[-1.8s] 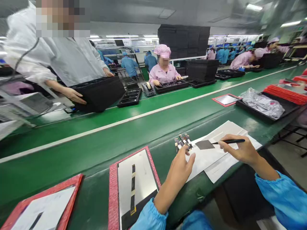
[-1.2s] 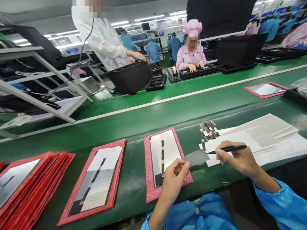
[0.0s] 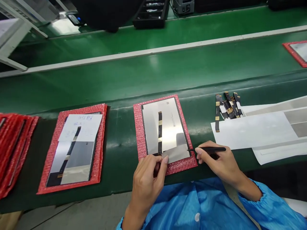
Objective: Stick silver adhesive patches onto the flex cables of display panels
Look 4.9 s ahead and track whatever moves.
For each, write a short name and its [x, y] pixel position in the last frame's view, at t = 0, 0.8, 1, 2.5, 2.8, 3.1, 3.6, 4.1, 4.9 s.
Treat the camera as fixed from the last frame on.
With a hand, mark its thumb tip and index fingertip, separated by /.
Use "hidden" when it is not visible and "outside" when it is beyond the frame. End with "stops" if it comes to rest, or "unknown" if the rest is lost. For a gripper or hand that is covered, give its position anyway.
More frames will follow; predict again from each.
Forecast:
black tweezers: [208, 149] [208, 149] [208, 149] [207, 149] [207, 148] [207, 149] [207, 149] [207, 149] [206, 161]
right hand: [197, 151]/[197, 155] [197, 149]/[195, 153] [197, 150]/[195, 153] [196, 149]/[194, 152] [196, 149]/[195, 152] [196, 149]/[194, 152] [196, 150]/[194, 151] [195, 149]/[194, 151] [198, 159]/[190, 145]

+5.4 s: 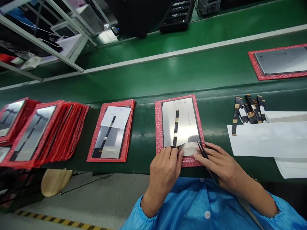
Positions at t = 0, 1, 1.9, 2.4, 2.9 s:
black tweezers: [207, 161] [206, 152] [205, 153] stops
left hand: [182, 154]/[180, 158] [194, 167]/[197, 153] [184, 160]/[187, 148] [160, 140]/[159, 136] [159, 137]/[160, 140]
right hand: [209, 166]/[195, 155] [207, 158]/[193, 147] [209, 157]/[193, 150] [203, 157]/[191, 151] [200, 157]/[190, 151]

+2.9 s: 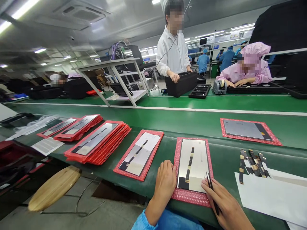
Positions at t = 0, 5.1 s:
black tweezers: [213, 193] [250, 174]
black and gold flex cable: [241, 167] [231, 163]
left hand: [175, 168]/[174, 171] [173, 182]/[172, 169]
right hand: [209, 198]/[201, 184] [246, 180]/[250, 181]

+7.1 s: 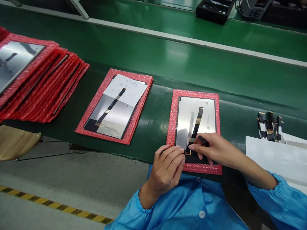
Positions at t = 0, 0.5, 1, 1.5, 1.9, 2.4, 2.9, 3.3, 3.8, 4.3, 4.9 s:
black tweezers: [204, 141] [202, 141] [202, 140] [202, 140] [220, 146] [283, 183] outside outside outside outside outside
white patch backing sheet: [281, 160] [281, 160] [281, 160] [281, 160] [281, 160] [281, 160] [281, 160] [285, 160] [306, 182] [276, 148] [300, 162]
left hand: [183, 161]/[186, 157] [186, 162]/[190, 153] [187, 162]/[191, 154] [190, 168]/[189, 156] [186, 168]/[190, 157] unknown
right hand: [193, 150]/[197, 152] [191, 148]/[196, 152] [191, 144]/[194, 149] [190, 144]/[193, 149] [207, 148]/[212, 155] [278, 184]/[257, 186] outside outside outside outside outside

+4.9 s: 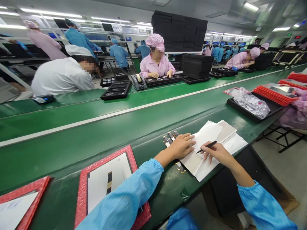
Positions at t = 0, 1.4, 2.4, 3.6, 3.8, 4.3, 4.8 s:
black tweezers: [207, 147] hidden [178, 184] [153, 190] stops
silver adhesive patch: hidden hidden [150, 191] [124, 216] stops
left hand: [195, 149]/[197, 143] [194, 149]/[197, 143] [142, 201]/[142, 206] outside outside outside outside

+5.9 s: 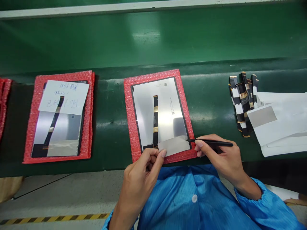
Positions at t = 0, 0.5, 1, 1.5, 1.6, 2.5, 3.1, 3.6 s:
black tweezers: [211, 142] [211, 142] [211, 142] [211, 142] [210, 143] [217, 140] [196, 154] [195, 150]
left hand: [165, 156]/[162, 158] [165, 156]/[162, 157] [166, 155]/[163, 157] [166, 155]/[162, 157] [166, 155]/[162, 157] [166, 155]/[162, 157] [167, 153]/[164, 154] [177, 167]/[179, 157]
right hand: [198, 143]/[195, 142] [198, 142]/[195, 142] [198, 143]/[195, 141] [199, 143]/[194, 141] [199, 142]/[194, 141] [205, 140]/[200, 133] [198, 158]/[180, 153] [197, 159]/[180, 154]

